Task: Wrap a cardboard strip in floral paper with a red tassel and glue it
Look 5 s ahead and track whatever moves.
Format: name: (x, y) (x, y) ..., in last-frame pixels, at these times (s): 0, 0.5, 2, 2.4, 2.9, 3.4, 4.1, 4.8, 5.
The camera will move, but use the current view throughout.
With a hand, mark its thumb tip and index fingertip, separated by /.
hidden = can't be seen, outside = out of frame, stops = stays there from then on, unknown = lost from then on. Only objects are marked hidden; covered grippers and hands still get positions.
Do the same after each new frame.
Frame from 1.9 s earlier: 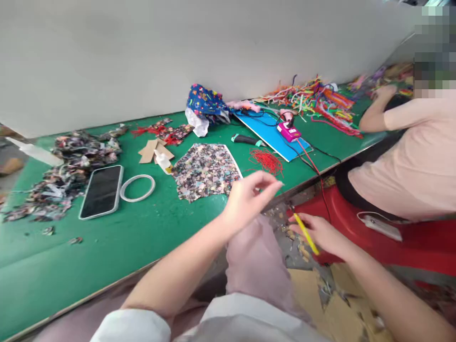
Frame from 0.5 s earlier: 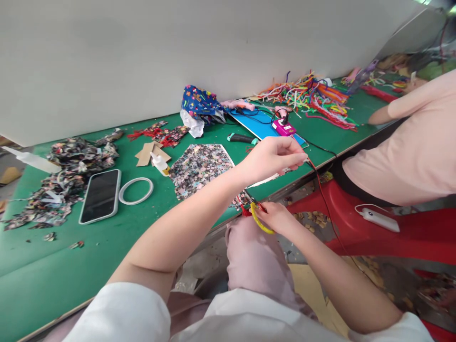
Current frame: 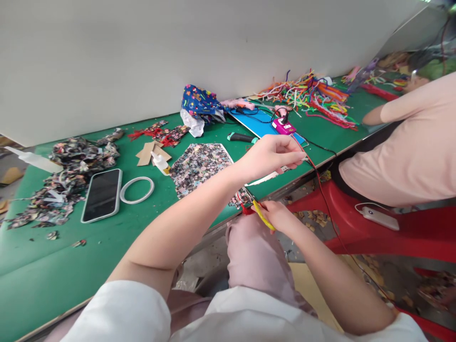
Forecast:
yellow and red scissors: (258, 210) (256, 209) (257, 208) (260, 209) (286, 227) (297, 240) (292, 236) (263, 212) (258, 205)
floral paper sheet: (203, 171) (202, 171) (201, 171) (204, 172) (204, 176) (199, 172) (196, 167) stops
left hand: (308, 156)/(300, 161) (312, 157)/(303, 162) (306, 154)/(297, 158) (299, 149)/(291, 152) (296, 147)/(289, 152) (284, 153)/(277, 158) (285, 146)/(277, 151) (284, 141)/(279, 145) (285, 140)/(280, 145)
right hand: (253, 206)/(256, 216) (243, 211)/(257, 215) (244, 205)/(257, 212) (249, 213)/(262, 211) (286, 239)/(286, 227) (291, 246)/(291, 236) (291, 236)/(289, 226) (264, 213)/(268, 210) (258, 206)/(263, 205)

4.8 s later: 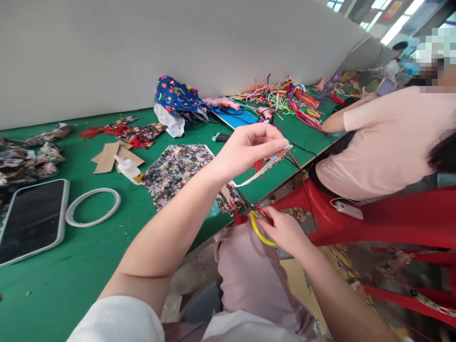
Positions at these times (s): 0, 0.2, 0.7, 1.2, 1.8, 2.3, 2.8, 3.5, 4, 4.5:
yellow and red scissors: (256, 219) (251, 211) (249, 209) (249, 208) (249, 209) (251, 210) (248, 205) stops
floral paper sheet: (182, 176) (180, 175) (179, 173) (181, 171) (179, 174) (178, 173) (176, 173) stops
left hand: (288, 143)/(282, 148) (290, 142)/(283, 148) (291, 144)/(283, 149) (285, 142)/(277, 147) (267, 138)/(264, 142) (276, 135)/(270, 139) (282, 133)/(272, 139) (280, 125)/(271, 135) stops
right hand: (258, 220)/(261, 216) (251, 213)/(256, 210) (247, 208)/(253, 208) (249, 206)/(254, 210) (244, 216)/(254, 209) (249, 222)/(258, 208) (244, 210)/(255, 203) (242, 211)/(254, 203) (243, 205)/(253, 202) (244, 204)/(253, 201)

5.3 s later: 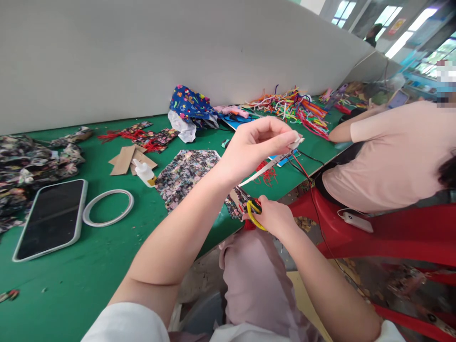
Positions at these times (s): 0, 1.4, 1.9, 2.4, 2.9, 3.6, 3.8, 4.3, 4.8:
yellow and red scissors: (253, 210) (253, 205) (254, 203) (253, 202) (253, 201) (255, 199) (255, 200) (259, 198) (263, 181)
floral paper sheet: (191, 178) (191, 177) (193, 177) (192, 176) (193, 177) (192, 178) (191, 178) (205, 182) (200, 181)
left hand: (299, 135)/(292, 141) (308, 138)/(297, 145) (308, 138)/(296, 145) (309, 137)/(296, 145) (308, 137)/(296, 146) (300, 134)/(294, 142) (286, 125)/(280, 133) (226, 108)/(226, 114) unknown
right hand: (243, 211)/(261, 207) (242, 206)/(261, 203) (248, 201)/(260, 202) (242, 204)/(261, 201) (246, 198)/(259, 201) (243, 198)/(259, 200) (243, 200)/(258, 201) (248, 203)/(263, 200) (256, 189)/(266, 188)

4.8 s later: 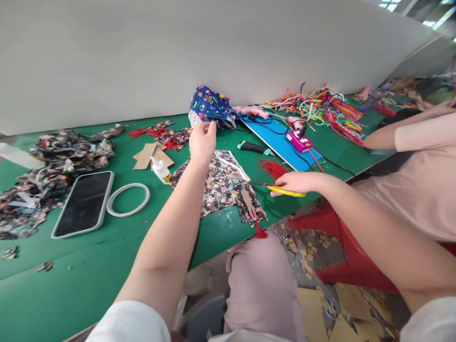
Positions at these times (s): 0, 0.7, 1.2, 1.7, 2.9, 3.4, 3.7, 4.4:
yellow and red scissors: (278, 189) (275, 181) (270, 181) (268, 180) (264, 177) (262, 179) stops
right hand: (269, 197)/(281, 196) (271, 193)/(278, 185) (274, 183)/(273, 181) (260, 190)/(269, 182) (259, 184)/(269, 175) (254, 187)/(266, 176) stops

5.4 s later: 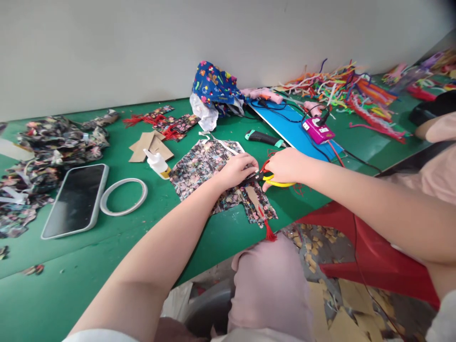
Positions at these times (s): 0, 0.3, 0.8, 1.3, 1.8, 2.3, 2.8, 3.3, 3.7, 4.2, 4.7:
yellow and red scissors: (269, 177) (268, 176) (269, 177) (268, 180) (272, 181) (278, 210) (275, 257) (261, 237) (259, 228) (261, 231) (256, 225)
cardboard strip with red tassel: (256, 201) (256, 201) (256, 201) (256, 201) (256, 201) (257, 205) (254, 208) (244, 212) stops
left hand: (255, 168)/(257, 171) (255, 168)/(256, 170) (255, 166)/(255, 169) (255, 167)/(255, 168) (255, 166)/(255, 169) (234, 166)/(237, 158) (237, 206)/(231, 179) (237, 203)/(236, 197) (236, 201)/(236, 201) stops
right hand: (259, 187)/(274, 172) (263, 181)/(277, 173) (271, 175)/(279, 174) (262, 192)/(275, 173) (265, 189)/(278, 173) (264, 211)/(267, 210) (266, 226)/(264, 273) (257, 207)/(251, 251) (246, 207)/(253, 242) (255, 201)/(253, 245) (245, 198)/(249, 235)

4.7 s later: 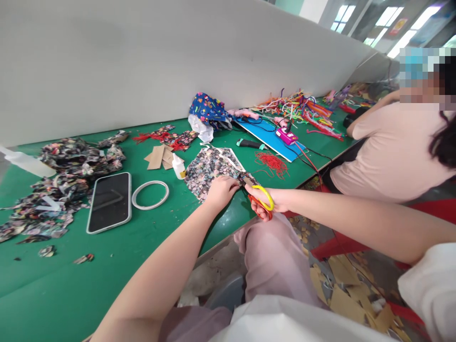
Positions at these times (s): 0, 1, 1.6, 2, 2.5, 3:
left hand: (239, 186)/(238, 188) (238, 187)/(237, 189) (236, 187)/(236, 189) (235, 188)/(236, 189) (229, 186)/(230, 189) (230, 187)/(231, 189)

